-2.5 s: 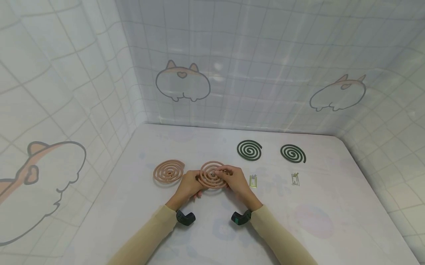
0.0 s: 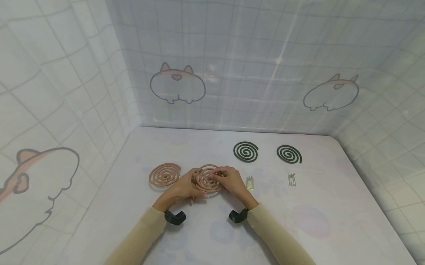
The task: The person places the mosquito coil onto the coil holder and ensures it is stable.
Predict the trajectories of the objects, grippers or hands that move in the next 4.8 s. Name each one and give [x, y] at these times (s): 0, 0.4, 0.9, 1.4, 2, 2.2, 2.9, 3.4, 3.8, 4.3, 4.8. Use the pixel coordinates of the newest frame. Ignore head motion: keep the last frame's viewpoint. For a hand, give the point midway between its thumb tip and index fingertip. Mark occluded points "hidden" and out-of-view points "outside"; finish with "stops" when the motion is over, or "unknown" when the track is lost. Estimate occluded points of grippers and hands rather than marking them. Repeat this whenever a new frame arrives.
left hand: [199, 183] [198, 177] [198, 178] [198, 178] [198, 177] [197, 177] [197, 169] [218, 176] [237, 185] [247, 187] [245, 182]
right hand: [203, 177] [204, 177] [204, 179] [205, 178] [206, 178] [208, 175] [217, 167] [231, 161] [240, 158] [248, 157] [250, 156]

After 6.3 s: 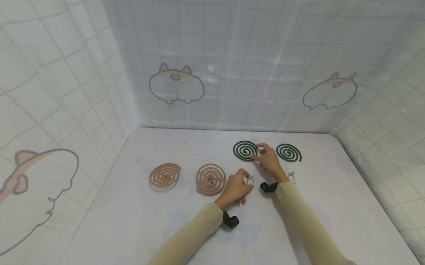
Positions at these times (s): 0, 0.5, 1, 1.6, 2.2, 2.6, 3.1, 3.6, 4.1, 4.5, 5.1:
dark green mosquito coil: [245, 151] [245, 151] [245, 151] [245, 151] [249, 152] [249, 154] [249, 157] [250, 156] [246, 157] [247, 160] [244, 161]

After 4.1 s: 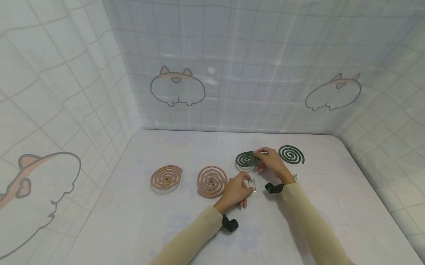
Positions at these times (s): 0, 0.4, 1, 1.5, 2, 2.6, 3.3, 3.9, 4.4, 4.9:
dark green mosquito coil: [248, 159] [249, 162] [246, 164] [247, 162] [247, 162] [249, 160] [252, 159] [256, 166] [257, 169] [257, 170]
right hand: [250, 154] [250, 156] [249, 158] [248, 157] [246, 160] [246, 157] [250, 156] [255, 164] [256, 170] [254, 173]

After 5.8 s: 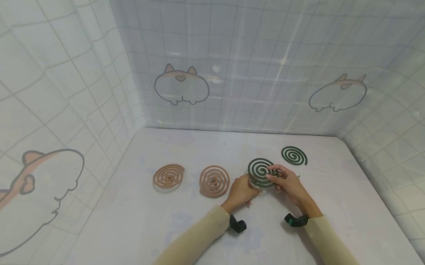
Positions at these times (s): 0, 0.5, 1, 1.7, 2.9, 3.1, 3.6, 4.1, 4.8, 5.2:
dark green mosquito coil: [262, 173] [261, 177] stops
right hand: [263, 174] [260, 179] [258, 181] [259, 183] [258, 182] [257, 182] [257, 182] stops

